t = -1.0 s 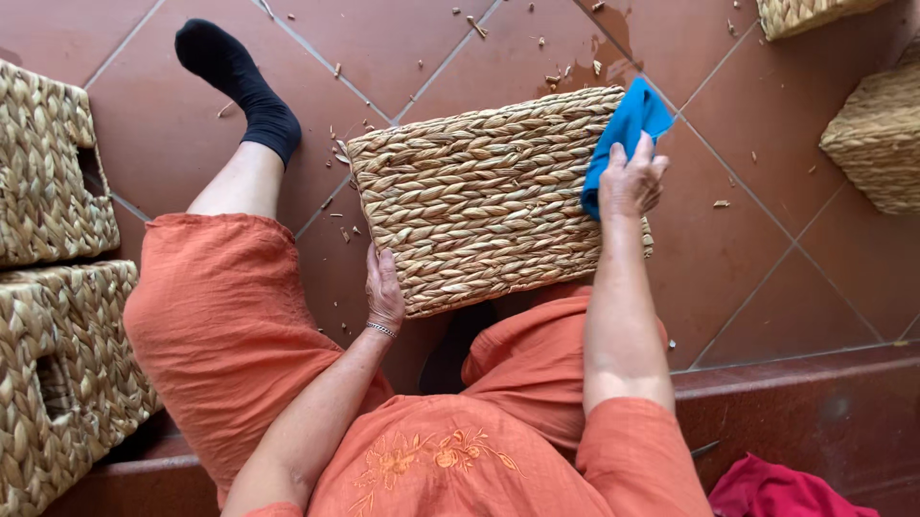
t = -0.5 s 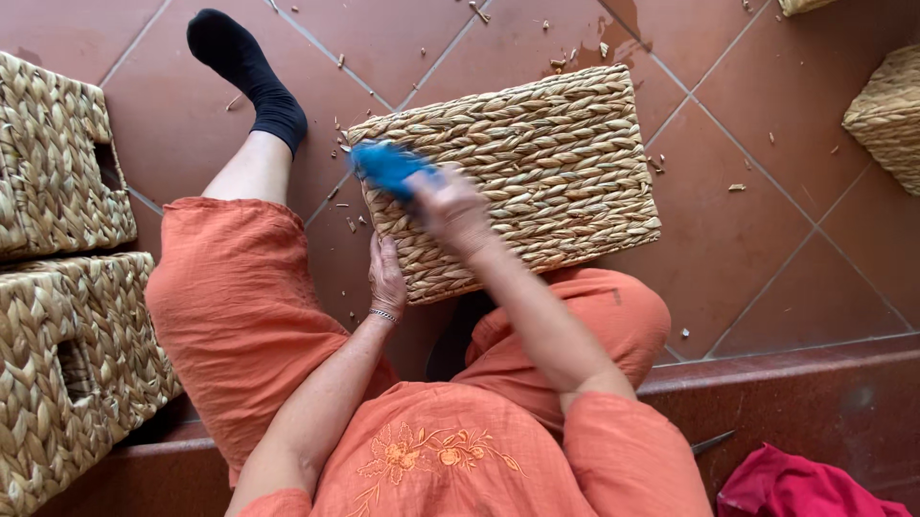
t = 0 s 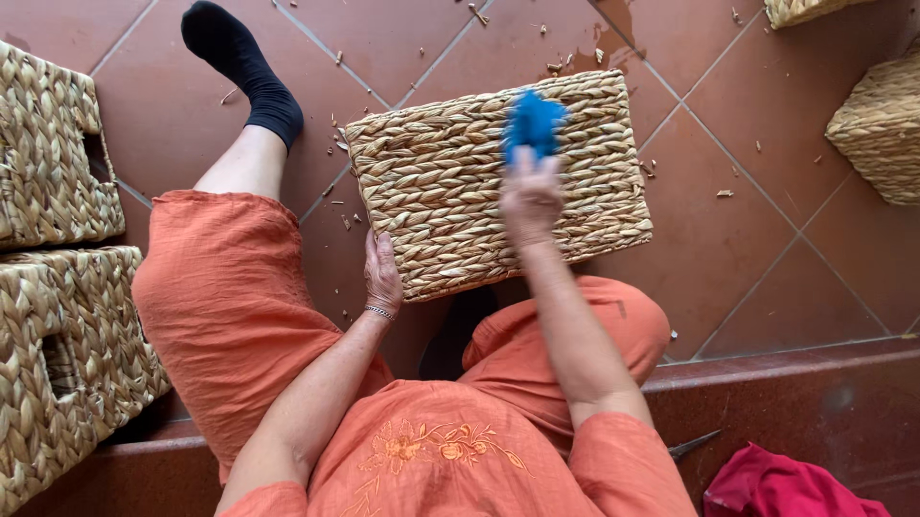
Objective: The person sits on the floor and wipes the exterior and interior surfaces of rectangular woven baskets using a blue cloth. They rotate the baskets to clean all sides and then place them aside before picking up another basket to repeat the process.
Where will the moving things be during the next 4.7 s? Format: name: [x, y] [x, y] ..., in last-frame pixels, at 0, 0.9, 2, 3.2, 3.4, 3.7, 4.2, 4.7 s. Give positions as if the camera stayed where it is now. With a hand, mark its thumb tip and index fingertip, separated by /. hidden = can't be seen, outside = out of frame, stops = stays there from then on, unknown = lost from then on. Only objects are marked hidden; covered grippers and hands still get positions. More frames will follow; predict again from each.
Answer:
blue cloth: [532, 128] [446, 199] [422, 94] [595, 91] [378, 166] [489, 159] [404, 247] [631, 200]
right hand: [511, 162]/[521, 154] [444, 231]/[451, 215] [439, 107]/[439, 91] [563, 110]/[576, 103] [396, 201]/[391, 190] [508, 184]/[507, 166] [425, 279]/[426, 258] [611, 215]/[630, 203]

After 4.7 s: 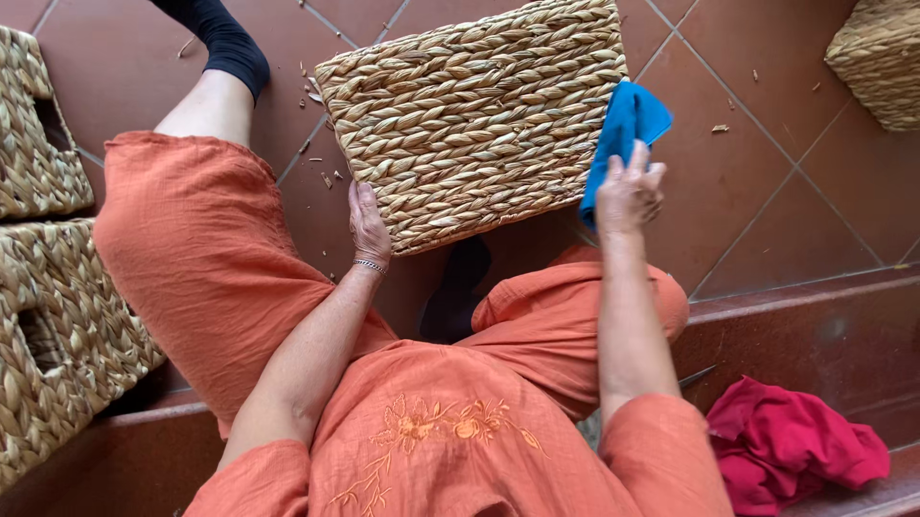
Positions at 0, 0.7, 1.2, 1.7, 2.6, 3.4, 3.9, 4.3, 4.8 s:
blue cloth: [624, 136] [627, 144] [399, 220] [587, 151] [571, 154] [501, 168] [472, 179] [590, 101] [380, 125]
rectangular woven basket: [482, 122] [474, 126] [476, 125] [478, 139] [473, 145] [477, 135] [469, 124] [457, 130] [484, 133]
left hand: [362, 174]/[357, 164] [358, 171]/[352, 161] [353, 173]/[351, 162] [433, 210]/[430, 190] [478, 225]/[476, 221] [464, 243]/[480, 219] [376, 157]/[312, 120] [382, 165]/[328, 151] [366, 162]/[338, 152]
right hand: [603, 154]/[622, 140] [615, 154]/[632, 139] [423, 252]/[414, 234] [582, 163]/[605, 146] [566, 165]/[589, 149] [498, 203]/[508, 179] [477, 210]/[472, 208] [588, 110]/[604, 96] [419, 150]/[405, 135]

